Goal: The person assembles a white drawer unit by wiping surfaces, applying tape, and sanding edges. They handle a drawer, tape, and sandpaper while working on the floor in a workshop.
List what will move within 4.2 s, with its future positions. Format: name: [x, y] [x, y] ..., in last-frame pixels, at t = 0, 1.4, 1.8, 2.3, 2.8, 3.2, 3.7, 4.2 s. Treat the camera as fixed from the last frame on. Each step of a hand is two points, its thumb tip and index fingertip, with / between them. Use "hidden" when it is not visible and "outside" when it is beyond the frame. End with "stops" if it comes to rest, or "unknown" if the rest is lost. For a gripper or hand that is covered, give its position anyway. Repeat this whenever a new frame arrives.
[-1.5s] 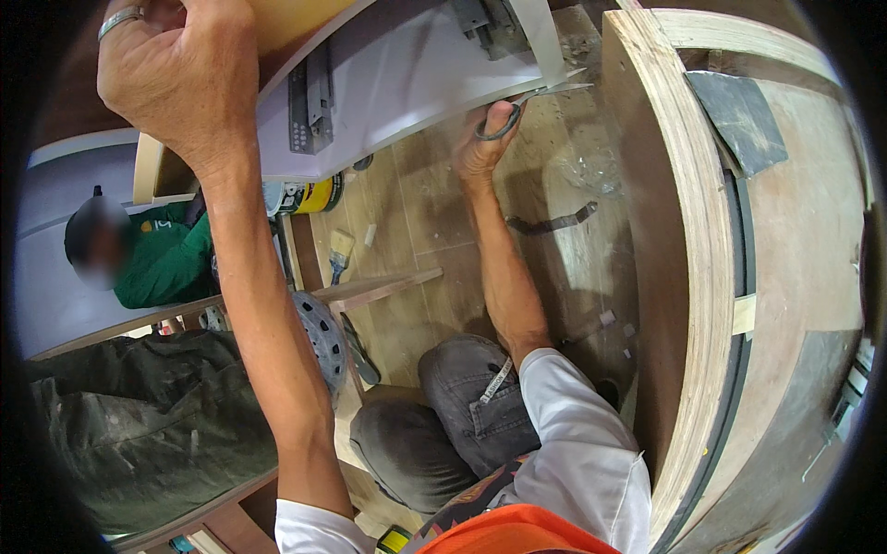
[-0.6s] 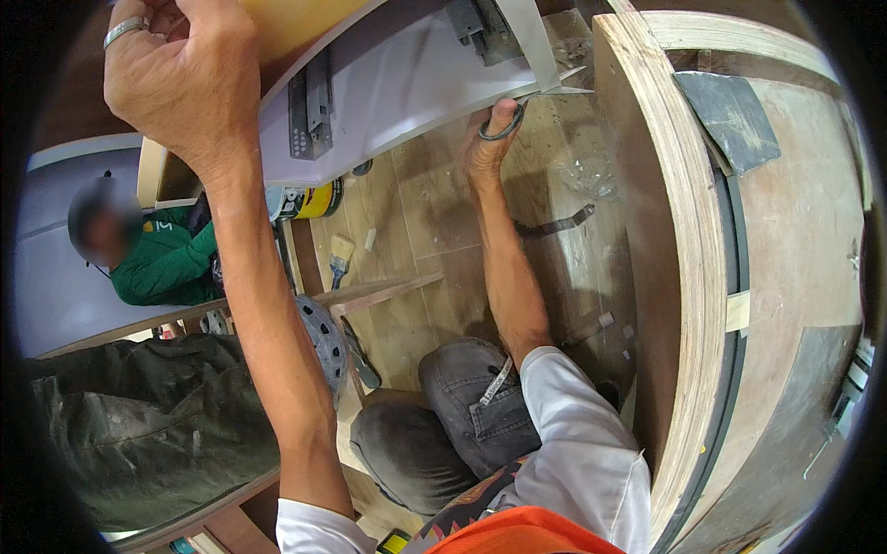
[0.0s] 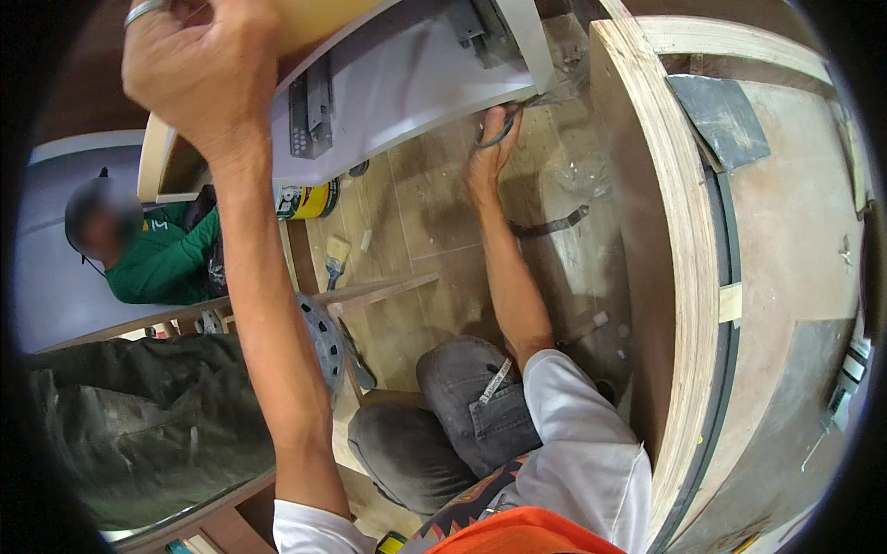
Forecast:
dark-handled metal scissors: [516, 111] [582, 259] [601, 237] [590, 256] [607, 257] hidden hidden hidden
flat metal file with wooden handle: hidden [539, 336] [539, 336] [548, 329] [513, 288] [518, 280] [655, 81] [682, 337]
left hand: outside [527, 50]/[524, 25] [553, 208]/[545, 193] [536, 331]/[544, 308] [512, 285]/[506, 269] [505, 263]/[516, 249] outside [580, 319]/[635, 260]
right hand: [488, 107]/[502, 98] [569, 274]/[600, 257] [581, 254]/[609, 250] [572, 268]/[604, 260] [587, 272]/[606, 268] [550, 263]/[555, 247] [590, 134]/[613, 63] [667, 220]/[549, 156]

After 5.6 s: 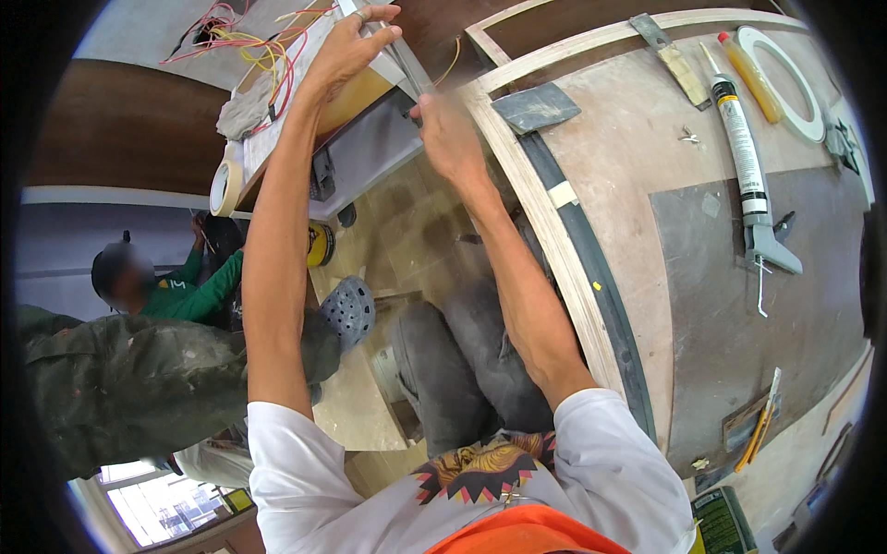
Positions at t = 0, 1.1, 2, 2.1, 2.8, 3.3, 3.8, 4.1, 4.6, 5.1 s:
flat metal file with wooden handle: [407, 72] [416, 76] [419, 96] [422, 97] [434, 104] [441, 111] [436, 93] [451, 113] [457, 99] [472, 132]
left hand: [398, 31]/[398, 14] [401, 31]/[383, 3] [409, 44]/[396, 29] [409, 46]/[395, 33] [449, 51]/[381, 58] [468, 64]/[400, 69] [476, 58]/[429, 55] [490, 78]/[436, 80] [470, 30]/[431, 42] [441, 6]/[433, 23]
right hand: [428, 96]/[417, 115] [431, 90]/[429, 106] [431, 104]/[420, 117] [429, 108]/[418, 121] [435, 111]/[441, 122] [444, 124]/[448, 133] [437, 97]/[439, 105] [452, 124]/[452, 130] [462, 121]/[464, 126] [466, 129]/[465, 135]

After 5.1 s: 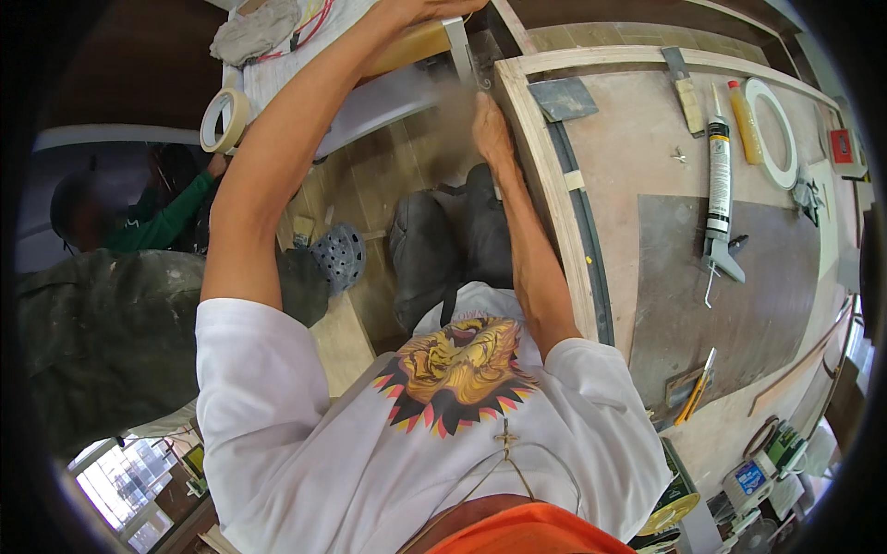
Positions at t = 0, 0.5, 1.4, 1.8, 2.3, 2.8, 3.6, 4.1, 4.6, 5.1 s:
flat metal file with wooden handle: [481, 94] [472, 89] [471, 82] [482, 74] [476, 77] [468, 77] [469, 79] [464, 72] [465, 48] [456, 41]
right hand: [482, 92]/[474, 95] [477, 90]/[473, 92] [483, 99]/[478, 94] [457, 97]/[461, 96] [466, 103]/[477, 89] [457, 113]/[461, 94] [457, 113]/[466, 90] [451, 97]/[465, 71] [449, 78]/[465, 51] [448, 72]/[460, 42]

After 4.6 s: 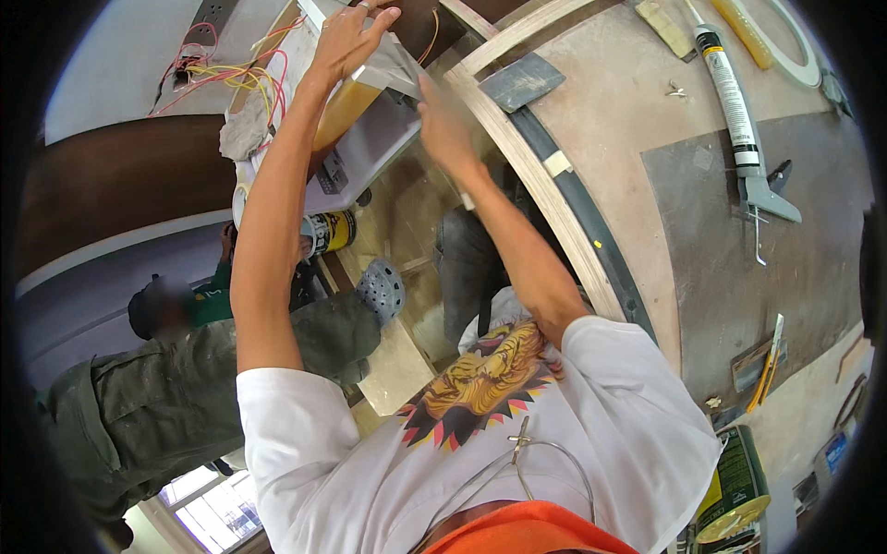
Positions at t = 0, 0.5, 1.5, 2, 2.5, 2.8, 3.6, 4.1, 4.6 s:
flat metal file with wooden handle: [416, 78] [403, 76] [392, 69] [411, 76] [424, 86] [431, 84] [468, 220] hidden hidden
left hand: [391, 16]/outside [391, 14]/outside [388, 12]/outside [391, 16]/outside [387, 16]/outside [390, 17]/outside [380, 24]/[378, 4] [389, 12]/outside outside
right hand: [415, 111]/[418, 80] [408, 108]/[407, 76] [403, 104]/[401, 76] [417, 112]/[418, 79] [422, 119]/[426, 90] [436, 116]/[439, 89] [461, 190]/[474, 176] [386, 110]/[395, 64] [453, 113]/[456, 92]

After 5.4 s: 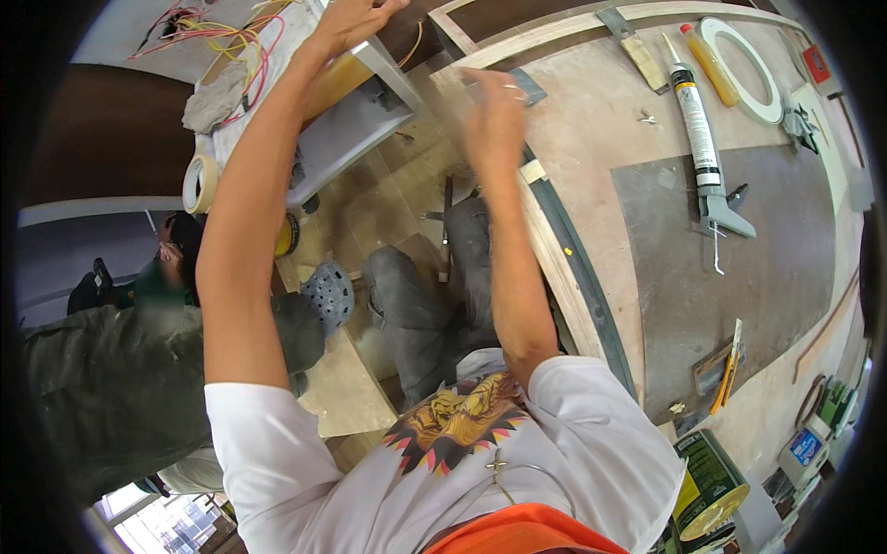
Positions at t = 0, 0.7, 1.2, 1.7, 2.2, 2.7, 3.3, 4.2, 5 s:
dark gray sandpaper sheet: [524, 89] [465, 50] [406, 97] [395, 89] [398, 82] [360, 83] [393, 93] [393, 84] [368, 112]
right hand: [474, 99]/[467, 72] [494, 62]/[477, 60] [417, 104]/[426, 83] [399, 95]/[403, 71] [399, 97]/[404, 72] [396, 88]/[399, 63] [392, 101]/[396, 77] [386, 96]/[392, 71] [373, 111]/[371, 100]

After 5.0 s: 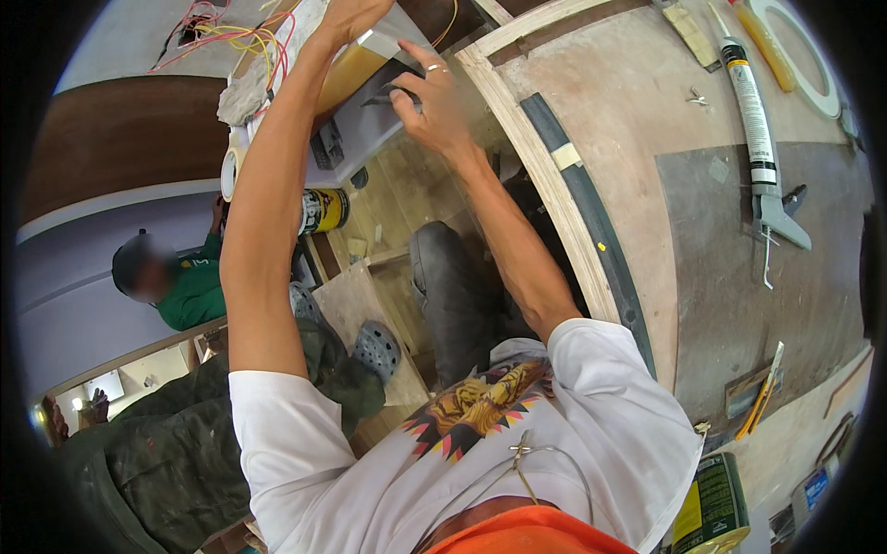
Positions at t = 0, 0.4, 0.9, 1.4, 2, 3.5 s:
dark gray sandpaper sheet: [395, 96] [428, 72] [393, 42] [453, 101] [436, 115] [652, 87]
right hand: [394, 97]/[392, 86] [434, 77]/[433, 55] [410, 63]/[401, 42] [445, 86]/[442, 68] [447, 113]/[446, 105] [457, 91]/[455, 80]

